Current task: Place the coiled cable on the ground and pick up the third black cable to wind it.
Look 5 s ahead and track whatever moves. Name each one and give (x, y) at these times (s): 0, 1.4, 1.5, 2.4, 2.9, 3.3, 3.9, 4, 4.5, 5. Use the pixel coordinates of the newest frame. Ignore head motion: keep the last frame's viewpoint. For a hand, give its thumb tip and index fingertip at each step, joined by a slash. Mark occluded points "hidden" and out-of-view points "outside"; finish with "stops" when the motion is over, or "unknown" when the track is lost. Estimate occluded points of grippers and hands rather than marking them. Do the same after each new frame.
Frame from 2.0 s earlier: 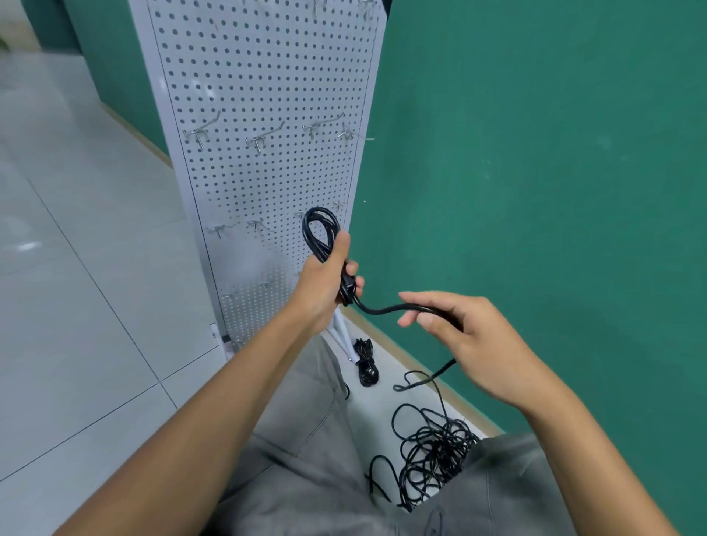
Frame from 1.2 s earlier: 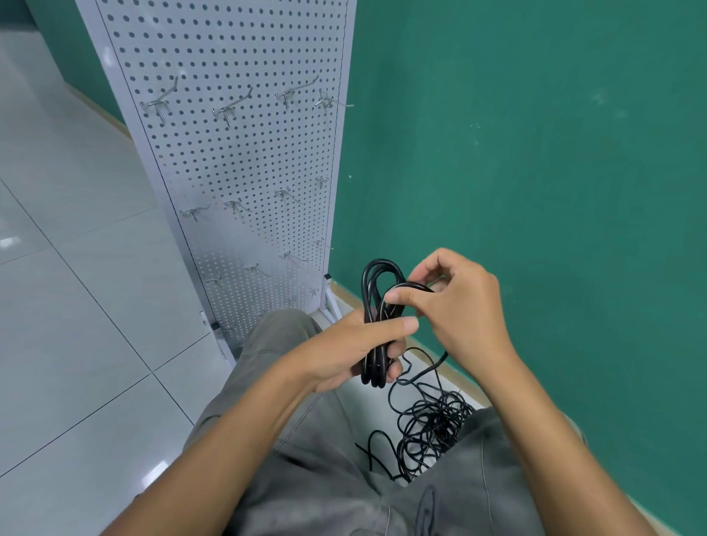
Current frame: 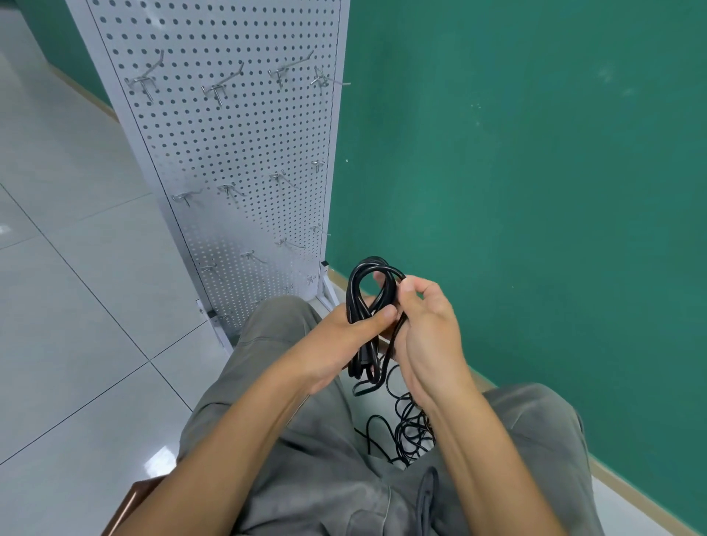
long black power cable: (370, 318) (255, 274) (259, 278) (349, 321) (337, 316) (355, 333) (360, 336) (362, 337) (325, 307) (289, 284)
left hand: (395, 309)/(409, 309) (245, 243)/(264, 262) (254, 246)/(273, 266) (374, 300)/(375, 325) (371, 316)/(356, 319) (386, 322)/(380, 339) (384, 326)/(392, 342) (389, 331)/(389, 347) (350, 285)/(347, 313) (296, 257)/(304, 273)
right hand: (403, 281)/(392, 281) (354, 350)/(351, 350) (352, 347)/(346, 345) (369, 305)/(391, 298) (408, 310)/(405, 313) (401, 284)/(405, 301) (371, 292)/(362, 295) (372, 292)/(359, 299) (379, 307)/(343, 336) (376, 354)/(370, 361)

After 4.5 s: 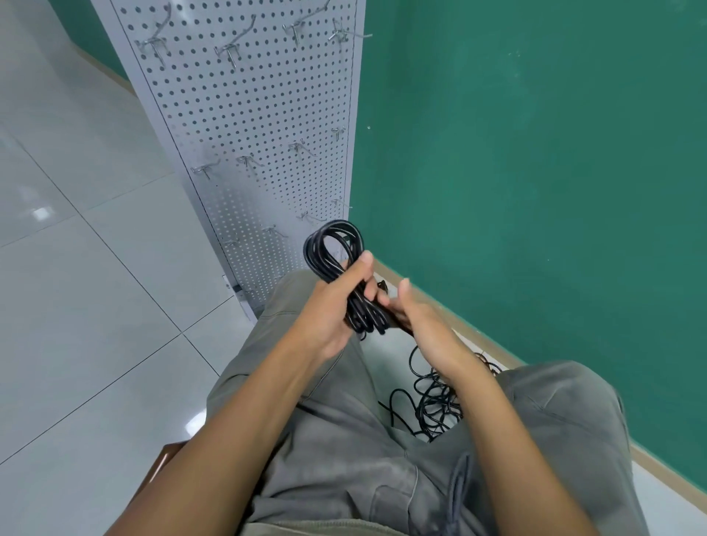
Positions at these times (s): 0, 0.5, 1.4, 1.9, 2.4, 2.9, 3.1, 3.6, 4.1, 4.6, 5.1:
long black power cable: (347, 279) (310, 256) (415, 295) (412, 298) (405, 296) (419, 303) (424, 307) (404, 287) (365, 264) (404, 284) (425, 314)
left hand: (373, 255)/(369, 285) (317, 228)/(325, 244) (437, 270)/(426, 312) (444, 300)/(427, 314) (438, 307)/(416, 312) (449, 306)/(460, 300) (454, 318)/(459, 313) (430, 277)/(424, 295) (370, 242)/(378, 259) (421, 269)/(416, 295) (448, 313)/(459, 326)
right hand: (403, 279)/(366, 309) (400, 328)/(393, 335) (441, 297)/(458, 289) (441, 312)/(434, 319) (460, 290)/(457, 294) (446, 282)/(447, 279) (445, 289)/(448, 287) (451, 302)/(422, 313) (436, 331)/(432, 329) (436, 304)/(433, 303) (441, 309)/(460, 308)

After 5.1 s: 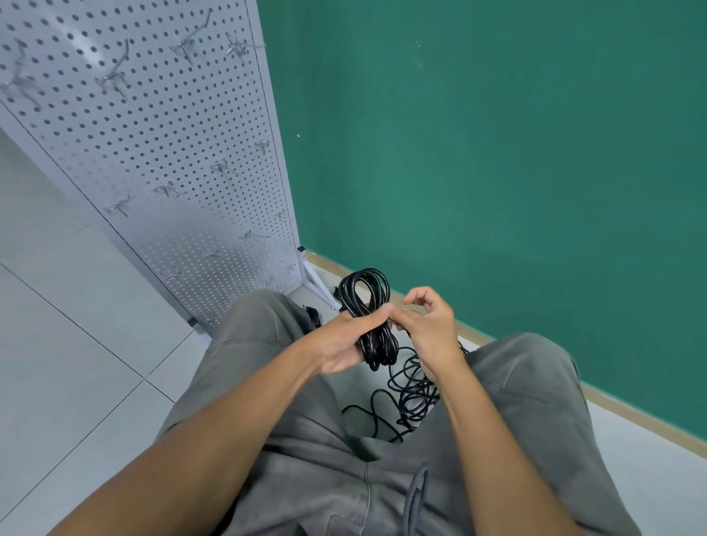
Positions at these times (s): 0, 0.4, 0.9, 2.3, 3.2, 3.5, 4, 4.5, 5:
long black power cable: (369, 316) (367, 311) (371, 323) (374, 313) (363, 301) (354, 270) (367, 96) outside hidden
left hand: (390, 312)/(406, 322) (391, 315)/(393, 318) (396, 334)/(389, 333) (395, 303)/(409, 306) (385, 290)/(384, 307) (371, 253)/(371, 271) (388, 63)/(393, 90) outside unknown
right hand: (385, 308)/(403, 304) (403, 299)/(388, 310) (398, 301)/(394, 305) (395, 294)/(397, 301) (403, 340)/(393, 328) (407, 329)/(406, 331) (487, 125)/(480, 134) outside unknown

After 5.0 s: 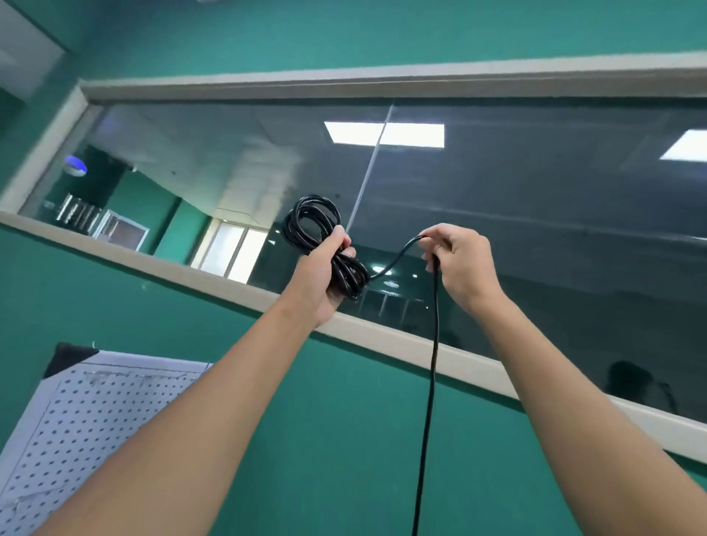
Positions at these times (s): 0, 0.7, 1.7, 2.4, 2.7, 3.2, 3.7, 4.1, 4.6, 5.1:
long black power cable: (328, 248) (292, 400) outside outside outside outside outside outside outside outside
left hand: (345, 230)/(349, 246) (313, 382)/(317, 398) outside outside outside outside outside outside outside outside
right hand: (434, 241)/(421, 245) (391, 423)/(388, 429) outside outside outside outside outside outside outside outside

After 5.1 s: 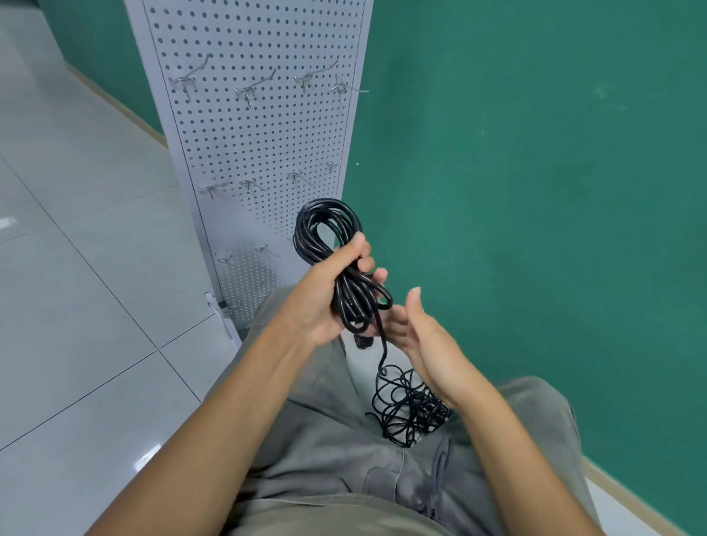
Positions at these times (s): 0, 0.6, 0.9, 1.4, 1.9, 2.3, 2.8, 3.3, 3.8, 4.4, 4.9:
long black power cable: (344, 266) (299, 254) (361, 281) (366, 280) (372, 285) (372, 292) (363, 290) (384, 301) (387, 299) (324, 260) (284, 259)
left hand: (366, 238)/(362, 258) (319, 234)/(323, 251) (383, 249)/(386, 284) (402, 277)/(387, 293) (400, 292)/(410, 290) (404, 291)/(420, 289) (409, 288)/(407, 286) (423, 312)/(419, 304) (425, 302)/(410, 309) (348, 236)/(348, 250) (301, 242)/(306, 254)
right hand: (410, 284)/(357, 313) (387, 317)/(367, 301) (395, 280)/(406, 263) (414, 295)/(417, 300) (431, 282)/(427, 289) (404, 246)/(406, 257) (411, 258)/(404, 253) (407, 243)/(405, 239) (409, 247)/(407, 235) (398, 291)/(362, 322) (366, 330)/(363, 342)

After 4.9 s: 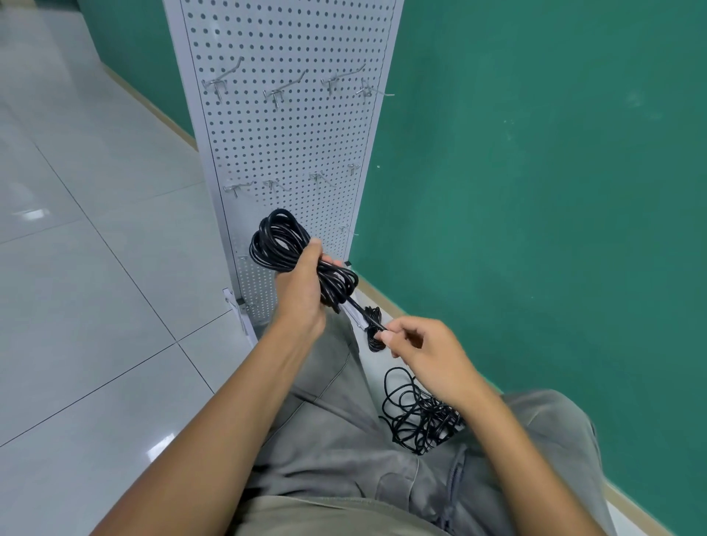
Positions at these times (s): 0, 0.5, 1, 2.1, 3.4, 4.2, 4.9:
long black power cable: (306, 260) (390, 299) (413, 318) (418, 329) (416, 323) (289, 235) (368, 269)
left hand: (323, 243)/(328, 256) (414, 277)/(415, 293) (448, 297)/(459, 312) (458, 339)/(439, 338) (446, 317)/(446, 330) (298, 209)/(304, 221) (394, 250)/(390, 273)
right hand: (384, 334)/(381, 346) (407, 311)/(419, 283) (442, 307)/(425, 284) (475, 270)/(464, 278) (472, 226)/(413, 298) (392, 342)/(384, 360) (407, 288)/(411, 263)

